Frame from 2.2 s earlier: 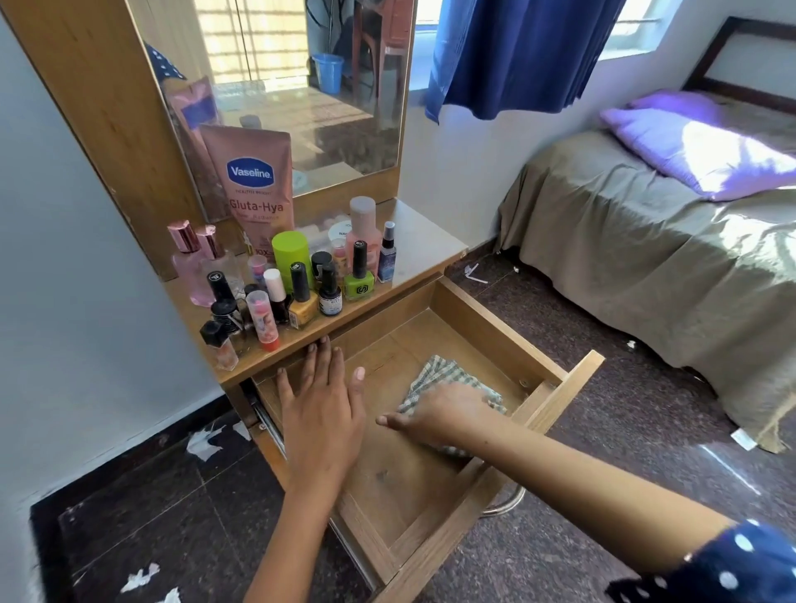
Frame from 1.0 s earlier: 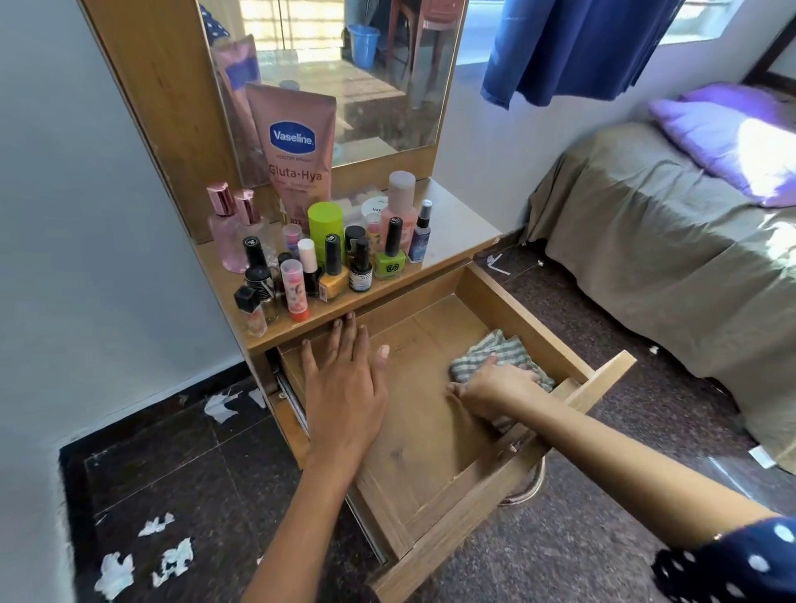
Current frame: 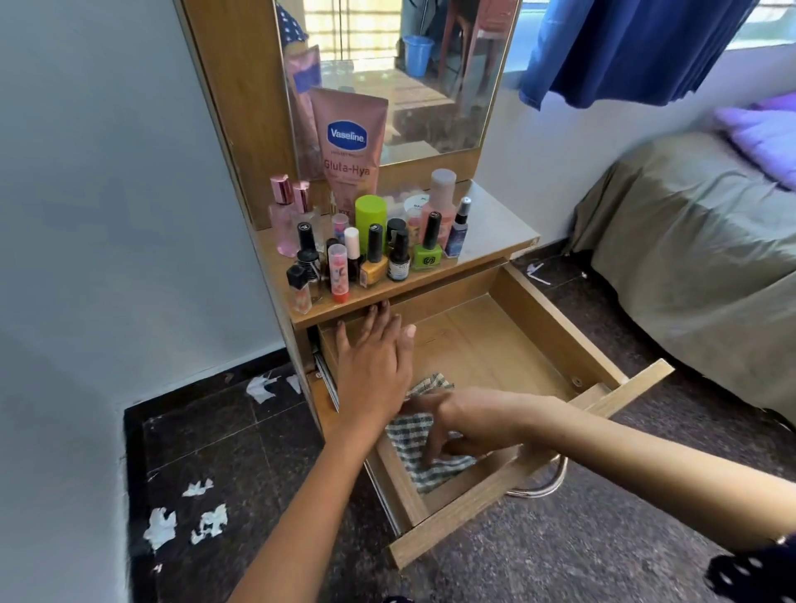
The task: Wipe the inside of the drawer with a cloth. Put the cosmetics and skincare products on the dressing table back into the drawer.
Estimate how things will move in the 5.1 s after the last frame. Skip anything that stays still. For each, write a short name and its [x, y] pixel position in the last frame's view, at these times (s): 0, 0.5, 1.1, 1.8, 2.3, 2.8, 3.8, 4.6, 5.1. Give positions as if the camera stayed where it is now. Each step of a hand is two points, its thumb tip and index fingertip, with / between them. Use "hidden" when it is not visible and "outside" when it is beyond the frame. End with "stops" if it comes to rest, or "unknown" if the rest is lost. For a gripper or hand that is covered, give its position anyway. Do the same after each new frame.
green checkered cloth: [420, 438] [513, 379] [525, 362] [552, 295] [487, 202] [480, 199] [490, 207] stops
small peach bottle with square black cap: [300, 288] [300, 288] [300, 288] [300, 288] [300, 288] [300, 288] [300, 288] [328, 317] [369, 350]
left hand: [407, 325]/[397, 308] [418, 332]/[401, 311] [422, 335]/[402, 313] [473, 336]/[456, 288] [489, 305]/[469, 251] [492, 306]/[467, 249] [383, 311]/[378, 287] [341, 319]/[329, 309] [312, 310]/[302, 290]
right hand: [437, 451]/[408, 461] [545, 391]/[529, 391] [510, 391]/[521, 346] [583, 290]/[566, 294] [494, 227]/[473, 212] [487, 233]/[471, 219] [416, 336]/[400, 335] [336, 324]/[332, 285] [359, 361]/[358, 349]

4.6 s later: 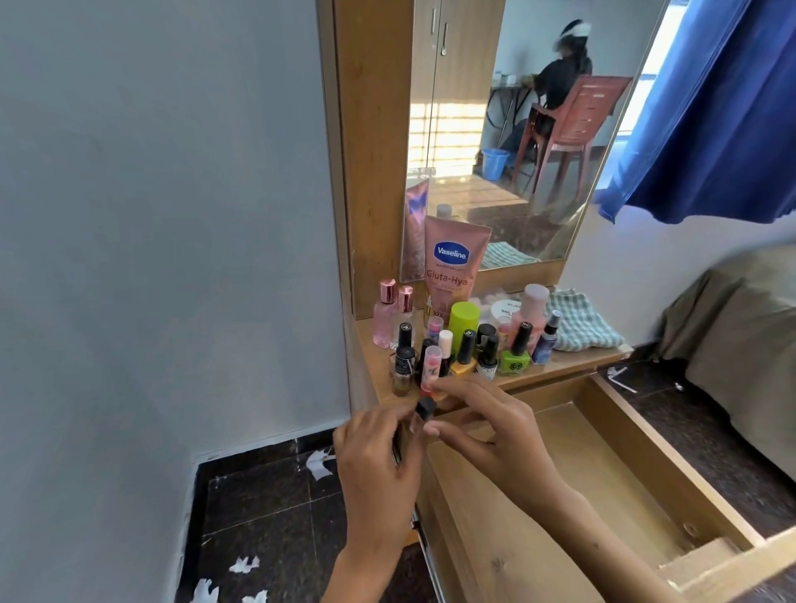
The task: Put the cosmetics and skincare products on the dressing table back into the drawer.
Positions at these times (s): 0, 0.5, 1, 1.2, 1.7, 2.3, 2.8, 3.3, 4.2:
small peach bottle with square black cap: [420, 414] [448, 449] [434, 447] stops
pink lip balm tube with red base: [430, 368] [430, 368] [430, 368] [431, 371] [447, 387] [450, 444] stops
left hand: [434, 419]/[422, 406] [407, 405]/[398, 384] [418, 367]/[409, 337] [418, 365]/[411, 331] [453, 390]/[445, 376] [404, 390]/[401, 364] [413, 352]/[407, 329] [425, 322]/[427, 312] [445, 316]/[451, 310]
right hand: [430, 424]/[429, 384] [438, 460]/[437, 447] [432, 457]/[421, 444] [438, 458]/[428, 434] [441, 405]/[444, 381] [450, 453]/[447, 448] [452, 455]/[444, 441] [476, 457]/[467, 436] [465, 430]/[468, 419]

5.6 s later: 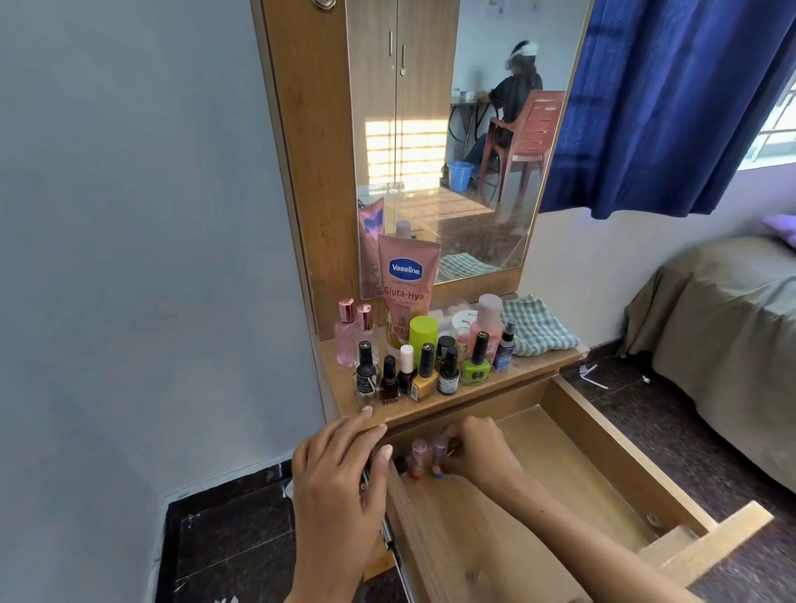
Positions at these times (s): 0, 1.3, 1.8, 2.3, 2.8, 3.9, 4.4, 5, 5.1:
pink lip balm tube with yellow base: [463, 342] [463, 342] [465, 341] [469, 333] [473, 325] [451, 444] [464, 434] hidden hidden
left hand: [391, 448]/[387, 429] [421, 481]/[444, 425] [466, 496]/[477, 451] [508, 438]/[484, 391] [507, 445]/[483, 407] [445, 471]/[435, 425] [460, 468]/[456, 421] stops
right hand: [437, 468]/[440, 457] [467, 358]/[468, 315] [469, 333]/[465, 324] [459, 324]/[444, 312] [481, 324]/[477, 312] [451, 452]/[448, 435] [470, 454]/[461, 422] [501, 364]/[514, 328] [500, 363]/[510, 342]

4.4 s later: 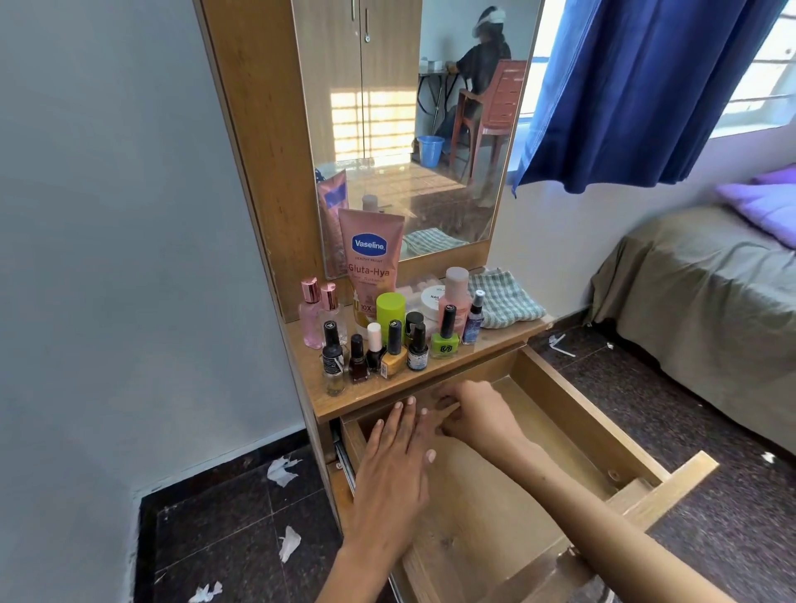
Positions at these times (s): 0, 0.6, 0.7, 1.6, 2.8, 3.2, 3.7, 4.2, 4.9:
pink lip balm tube with yellow base: [435, 409] hidden hidden [410, 421] stops
small blue spray bottle: [473, 320] [474, 320] [475, 322] [427, 419] [412, 424] stops
clear nail polish with wide black cap: [333, 370] [333, 370] [333, 370] [333, 370] [332, 371] [353, 384] [407, 470] [386, 468] [386, 468]
clear nail polish with slim black cap: [331, 337] [331, 337] [331, 337] [331, 337] [331, 337] [331, 337] [331, 337] [331, 337] [345, 389]
left hand: [431, 443]/[426, 397] [431, 442]/[426, 396] [429, 444]/[425, 397] [362, 443]/[364, 416] [353, 375]/[316, 349] [366, 389]/[346, 375] [332, 413]/[324, 401] [336, 384]/[317, 360] [352, 409]/[336, 391]
right hand: [441, 428]/[432, 398] [470, 339]/[482, 302] [469, 338]/[479, 316] [433, 433]/[428, 411] [432, 412]/[421, 404] [362, 396]/[367, 363] [400, 484]/[397, 465] [395, 476]/[380, 446] [386, 422]/[389, 392]

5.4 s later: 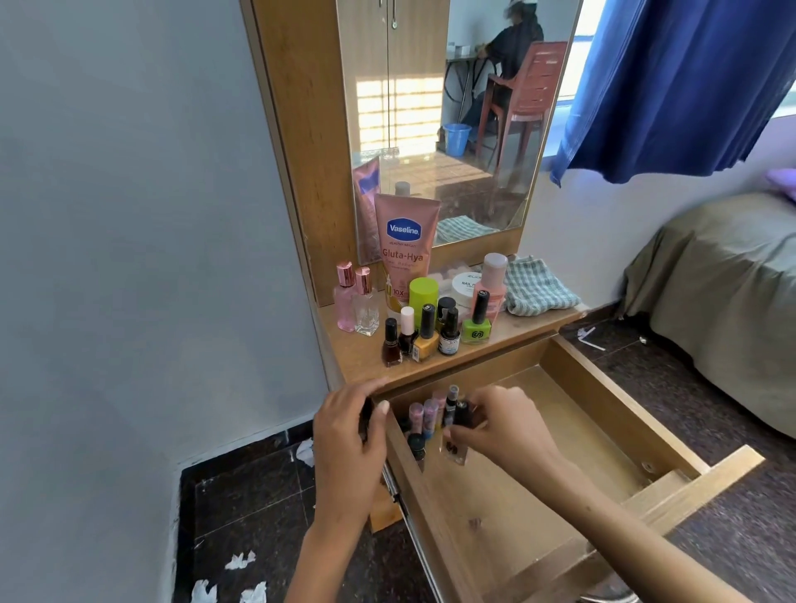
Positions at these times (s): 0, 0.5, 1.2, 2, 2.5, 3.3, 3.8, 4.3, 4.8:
clear nail polish with slim black cap: [458, 434] [433, 450] stops
dark red nail polish with black cap: [392, 343] [392, 343] [414, 382] [451, 437] stops
dark nail polish with white cap: [407, 331] [407, 331] [407, 331] [407, 331] [407, 331] [442, 402] [484, 429] [463, 434] [467, 432]
left hand: [387, 402]/[390, 378] [387, 381]/[379, 360] [426, 390]/[413, 376] [400, 400]/[396, 386] [397, 346]/[391, 294] [451, 399]/[449, 377] [411, 387]/[415, 374] [414, 381]/[415, 366] [440, 342]/[409, 306]
right hand: [446, 427]/[460, 425] [440, 445]/[427, 423] [431, 398]/[438, 371] [455, 438]/[451, 425] [463, 416]/[456, 411] [443, 415]/[440, 396] [479, 434]/[484, 429] [470, 444]/[465, 428] [492, 408]/[481, 398]

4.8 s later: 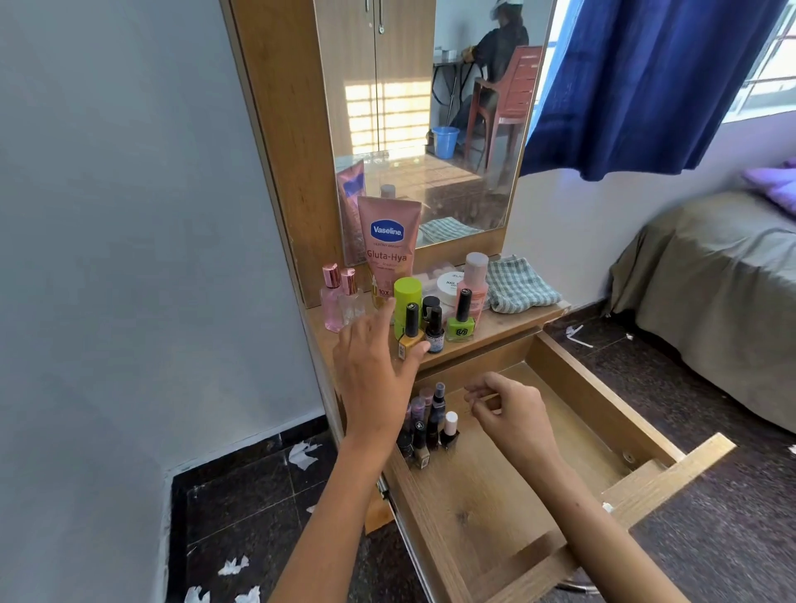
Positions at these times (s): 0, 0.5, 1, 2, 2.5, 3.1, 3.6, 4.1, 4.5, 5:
yellow nail polish with black cap: [410, 336] [428, 369] [448, 472] [417, 472] [417, 472] [417, 472] [417, 472] [417, 472] [417, 472] hidden
black nail polish with white label: [434, 331] [434, 331] [434, 331] [434, 331] [436, 336] [450, 443] [433, 473] stops
glitter nail polish with wide black cap: [430, 307] [430, 307] [430, 307] [430, 307] [430, 307] [430, 307] [430, 307] [439, 340] [447, 368] [457, 405]
left hand: [424, 339]/[393, 305] [422, 383]/[414, 380] [388, 407]/[388, 383] [416, 402]/[419, 382] [437, 341]/[440, 316] [417, 390]/[414, 362] [405, 383]/[397, 347] [425, 346]/[443, 291] [437, 339]/[445, 316] [469, 409]/[466, 395]
right hand: [476, 403]/[465, 393] [436, 392]/[443, 356] [437, 466]/[453, 466] [438, 456]/[430, 445] [462, 373]/[460, 366] [438, 464]/[443, 444] [450, 471]/[432, 451] [473, 402]/[477, 402] [470, 401]/[472, 403] [449, 413]/[450, 390]

